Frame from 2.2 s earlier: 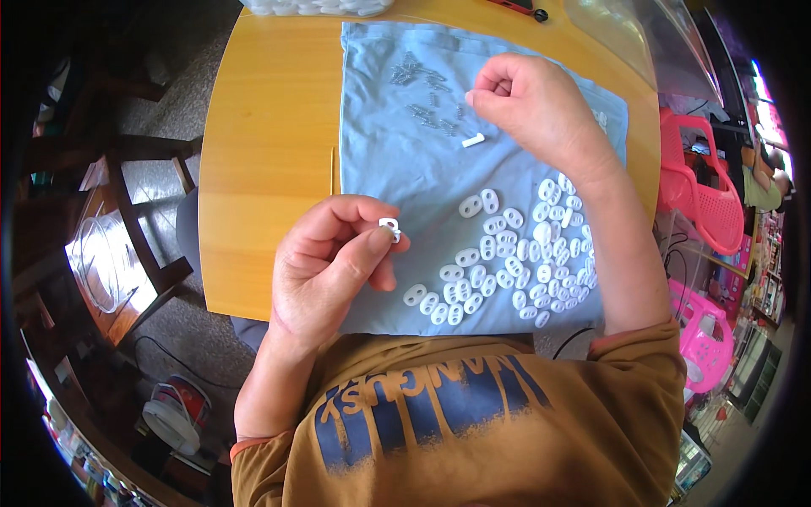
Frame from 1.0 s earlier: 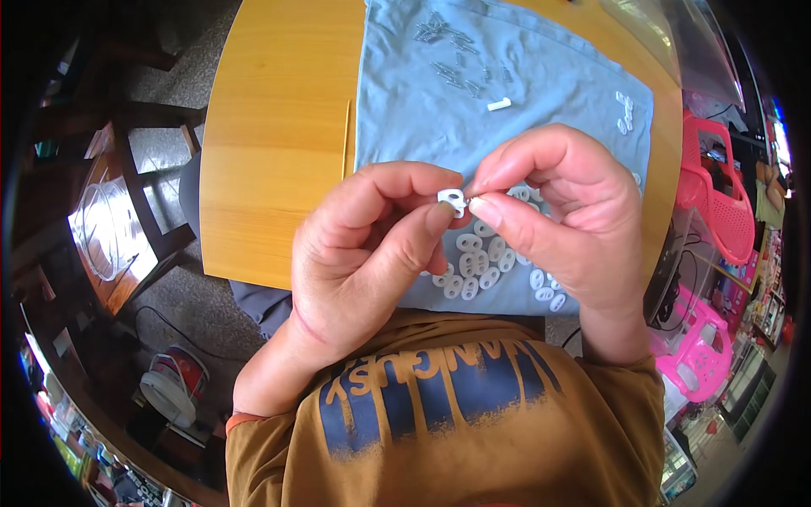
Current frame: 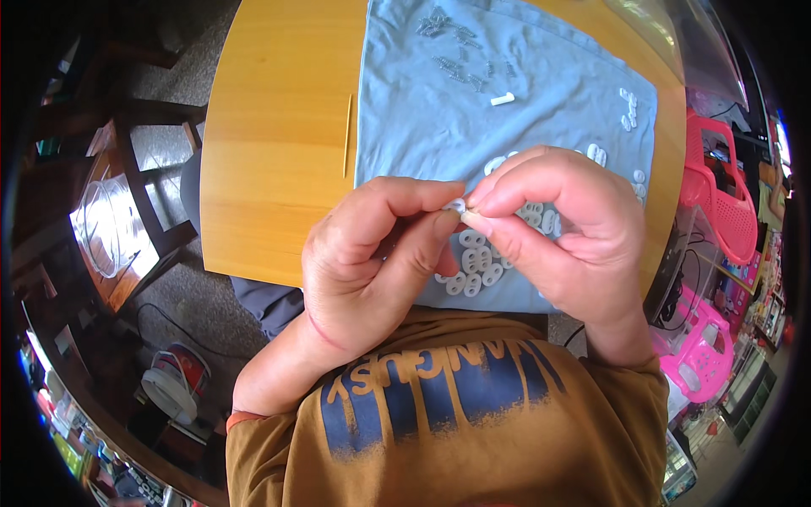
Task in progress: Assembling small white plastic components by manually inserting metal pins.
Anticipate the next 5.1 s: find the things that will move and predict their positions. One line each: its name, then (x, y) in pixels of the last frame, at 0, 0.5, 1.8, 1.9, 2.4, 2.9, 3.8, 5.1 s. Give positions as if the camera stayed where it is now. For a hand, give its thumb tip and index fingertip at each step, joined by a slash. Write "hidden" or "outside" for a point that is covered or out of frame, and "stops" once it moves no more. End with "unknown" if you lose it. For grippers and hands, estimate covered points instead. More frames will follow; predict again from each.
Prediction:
small white plastic insert: (456, 207) (448, 203) (453, 212) (455, 211) (414, 198) (377, 204) (435, 221) (445, 214)
small metal spring: (469, 209) (469, 207) (472, 218) (469, 217) (432, 199) (392, 203) (454, 223) (465, 214)
white oval two-hole plastic shell: (473, 236) (473, 236) (473, 236) (473, 236) (473, 236) (466, 243) (501, 220) (487, 202)
left hand: (447, 224)/(453, 196) (443, 223)/(445, 192) (440, 224)/(441, 192) (443, 225)/(444, 196) (403, 202)/(399, 179) (361, 208)/(364, 185) (421, 226)/(425, 199) (436, 218)/(433, 198)
right hand: (492, 217)/(494, 205) (485, 233)/(489, 191) (487, 224)/(490, 209) (486, 224)/(489, 210) (486, 232)/(490, 211) (492, 251)/(489, 240) (524, 231)/(491, 195) (497, 207)/(485, 179)

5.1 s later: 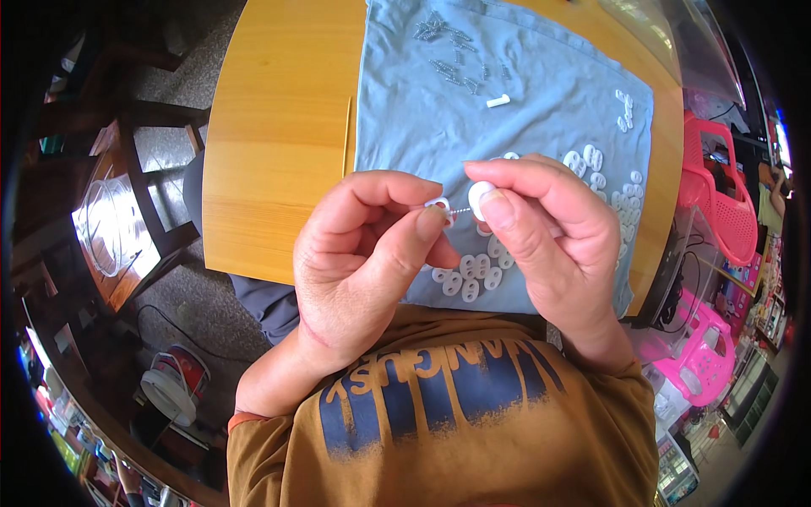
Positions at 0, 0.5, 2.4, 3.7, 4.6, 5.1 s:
small white plastic insert: (441, 210) (458, 215) (463, 236) (477, 256) (450, 173) hidden
white oval two-hole plastic shell: (482, 199) (476, 200) (476, 220) (482, 243) (456, 161) hidden
left hand: (432, 214)/(429, 195) (439, 226)/(445, 191) (456, 255)/(455, 185) (463, 281)/(471, 215) (435, 193)/(435, 147) outside
right hand: (491, 204)/(480, 176) (485, 208)/(484, 181) (495, 243)/(483, 197) (496, 264)/(481, 209) (512, 247)/(539, 161) (646, 228)/(647, 166)

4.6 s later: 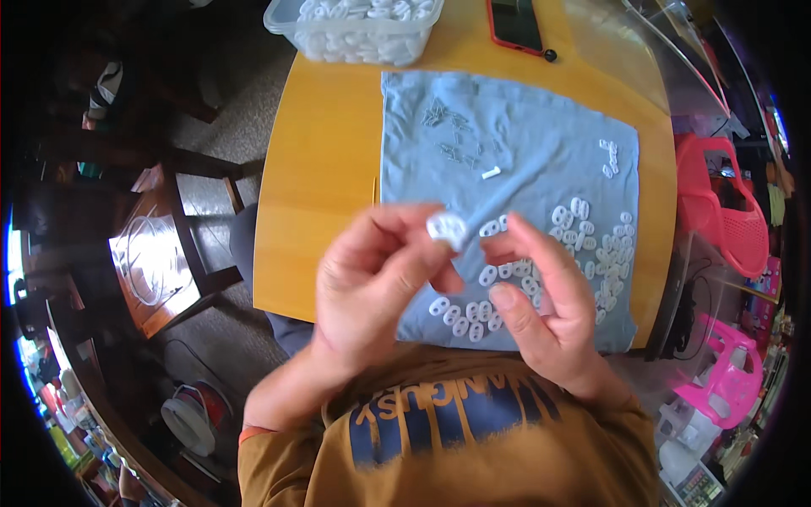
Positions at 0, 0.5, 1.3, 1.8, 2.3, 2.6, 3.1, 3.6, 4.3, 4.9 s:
small white plastic insert: (607, 170) (607, 170) (607, 170) (579, 176) (538, 185) (393, 230) (402, 246) stops
left hand: (434, 249)/(434, 216) (380, 15)/(389, 4) (553, 192)/(569, 185) (606, 166)/(600, 162) (535, 190)/(535, 179) (394, 238)/(391, 217) (399, 256)/(399, 241) stops
right hand: (498, 287)/(512, 219) (617, 259)/(615, 205) (703, 212)/(698, 179) (690, 202)/(681, 175) (657, 190)/(648, 171) (628, 182)/(623, 168) (506, 173)/(500, 155) (509, 181)/(499, 166) (511, 179)/(513, 176) (508, 160)/(510, 156)

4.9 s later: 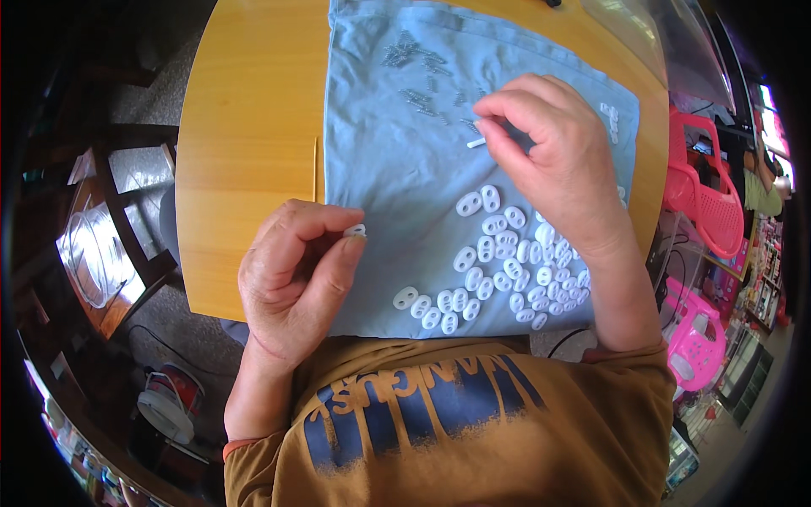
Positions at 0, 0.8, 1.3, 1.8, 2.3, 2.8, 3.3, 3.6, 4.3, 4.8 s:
small white plastic insert: (356, 231) (357, 229) (356, 233) hidden hidden hidden (447, 487) (449, 482) (460, 479) (461, 470)
small metal spring: hidden hidden hidden (434, 270) (443, 346) (450, 412) (454, 464) (458, 450) (470, 444) (470, 444)
left hand: (351, 241)/(350, 223) (352, 241)/(352, 223) (353, 239)/(354, 224) (374, 277)/(402, 253) (411, 330)/(423, 330) (421, 387)/(427, 393) (430, 464)/(440, 442) (433, 460)/(442, 441) (448, 455)/(455, 443) (451, 447)/(459, 439)
right hand: (497, 121)/(501, 117) (496, 139)/(500, 142) (491, 123)/(500, 124) (458, 272)/(462, 267) (448, 338)/(444, 332) (454, 401)/(440, 390) (470, 464)/(463, 465) (473, 451)/(466, 449) (479, 445)/(480, 443) (477, 442)/(484, 444)

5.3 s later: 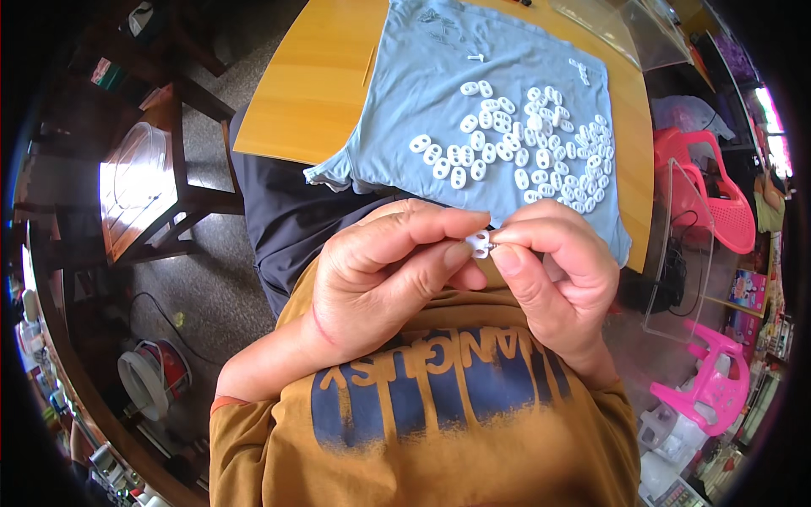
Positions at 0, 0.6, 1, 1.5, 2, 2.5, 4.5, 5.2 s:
small white plastic insert: (479, 243) (415, 249) (419, 230) (426, 230) (433, 224) (442, 213) hidden (492, 241)
small metal spring: (492, 245) (451, 235) (429, 231) (437, 230) (446, 223) (457, 212) hidden hidden
white oval two-hole plastic shell: (549, 212) (549, 212) (548, 213) (548, 214) (549, 223) (557, 223) (522, 233) (511, 237)
left hand: (456, 253)/(478, 224) (407, 256)/(416, 239) (408, 235)/(418, 215) (414, 233)/(422, 217) (419, 225)/(427, 211) (431, 217)/(439, 200) unknown
right hand: (497, 249)/(506, 241) (449, 257)/(456, 251) (546, 226)/(552, 218) (547, 232)/(558, 216) (550, 231)/(559, 221) (561, 226)/(559, 210) (527, 250)/(524, 209) (519, 248)/(515, 210)

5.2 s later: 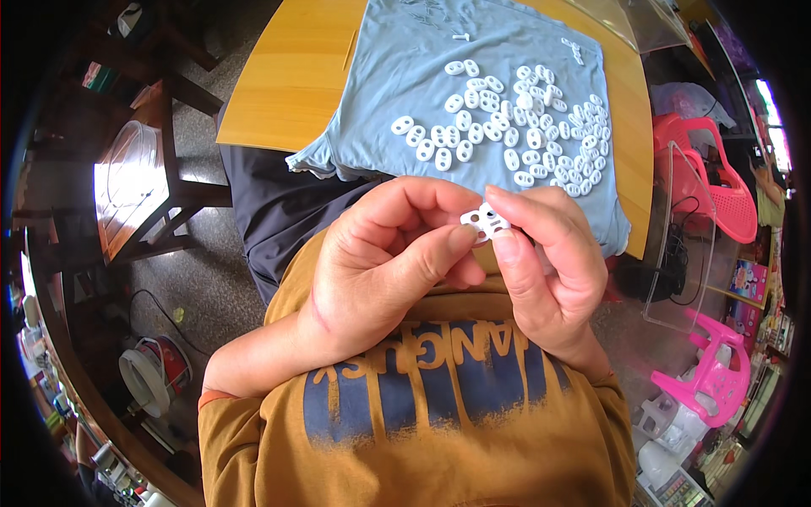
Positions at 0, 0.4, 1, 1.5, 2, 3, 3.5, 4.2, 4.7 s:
small white plastic insert: (474, 224) (489, 237) (494, 246) (493, 248) (488, 235) hidden hidden hidden hidden
white oval two-hole plastic shell: (493, 219) (500, 223) (503, 231) (498, 236) (488, 227) hidden hidden hidden hidden
left hand: (463, 234)/(472, 210) (465, 251)/(483, 191) (472, 266)/(494, 207) (471, 269)/(491, 213) (465, 256)/(487, 217) outside (508, 63)/(532, 55) (557, 111)/(570, 102) (552, 105)/(562, 92)
right hand: (505, 232)/(497, 189) (492, 256)/(498, 183) (505, 263)/(500, 190) (505, 258)/(494, 197) (498, 241)/(486, 192) (455, 153)/(450, 110) (450, 169)/(443, 135) (464, 178)/(451, 153) (470, 171)/(464, 134)

